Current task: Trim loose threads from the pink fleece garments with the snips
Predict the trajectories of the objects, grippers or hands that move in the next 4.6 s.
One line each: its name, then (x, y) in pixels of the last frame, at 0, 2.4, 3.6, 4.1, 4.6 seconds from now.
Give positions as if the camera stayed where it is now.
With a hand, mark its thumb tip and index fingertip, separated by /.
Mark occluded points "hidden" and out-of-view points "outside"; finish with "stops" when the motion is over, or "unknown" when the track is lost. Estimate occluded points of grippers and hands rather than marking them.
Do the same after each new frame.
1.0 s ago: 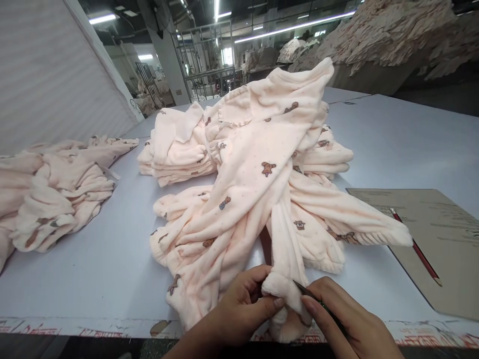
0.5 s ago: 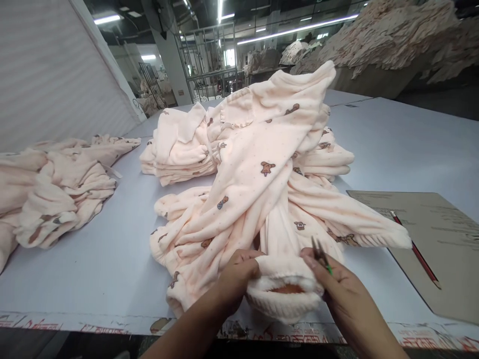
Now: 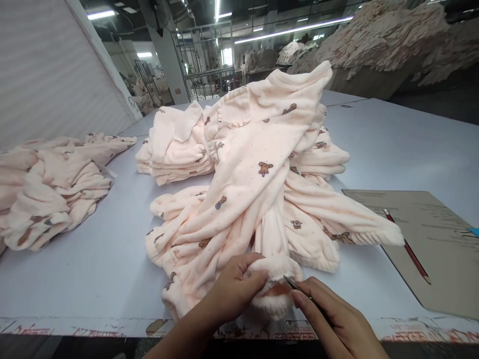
green-handled thread snips: (301, 290) (296, 293) hidden (322, 272) (308, 299)
pink fleece garment: (273, 254) (189, 269) stops
pink fleece garment: (311, 241) (262, 256) (223, 250) stops
pink fleece garment: (343, 213) (343, 213) (286, 262) (284, 261) (281, 257)
left hand: (267, 273)/(276, 277) (267, 264)/(272, 282) (269, 290)/(263, 274) (266, 281)/(272, 288) (276, 265)/(273, 282)
right hand: (295, 294)/(288, 301) (285, 297)/(285, 288) unknown

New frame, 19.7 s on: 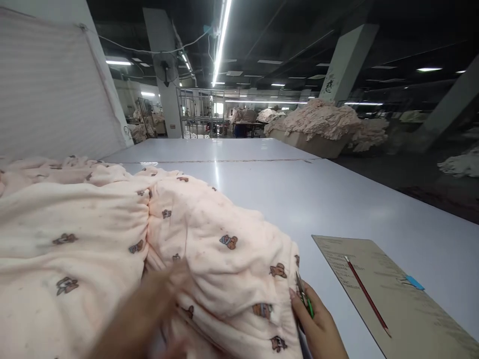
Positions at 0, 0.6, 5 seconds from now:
green-handled thread snips: (305, 297) (290, 306) hidden
pink fleece garment: (228, 254) (206, 276) hidden
right hand: (293, 286)/(290, 276) (265, 297)/(265, 307) unknown

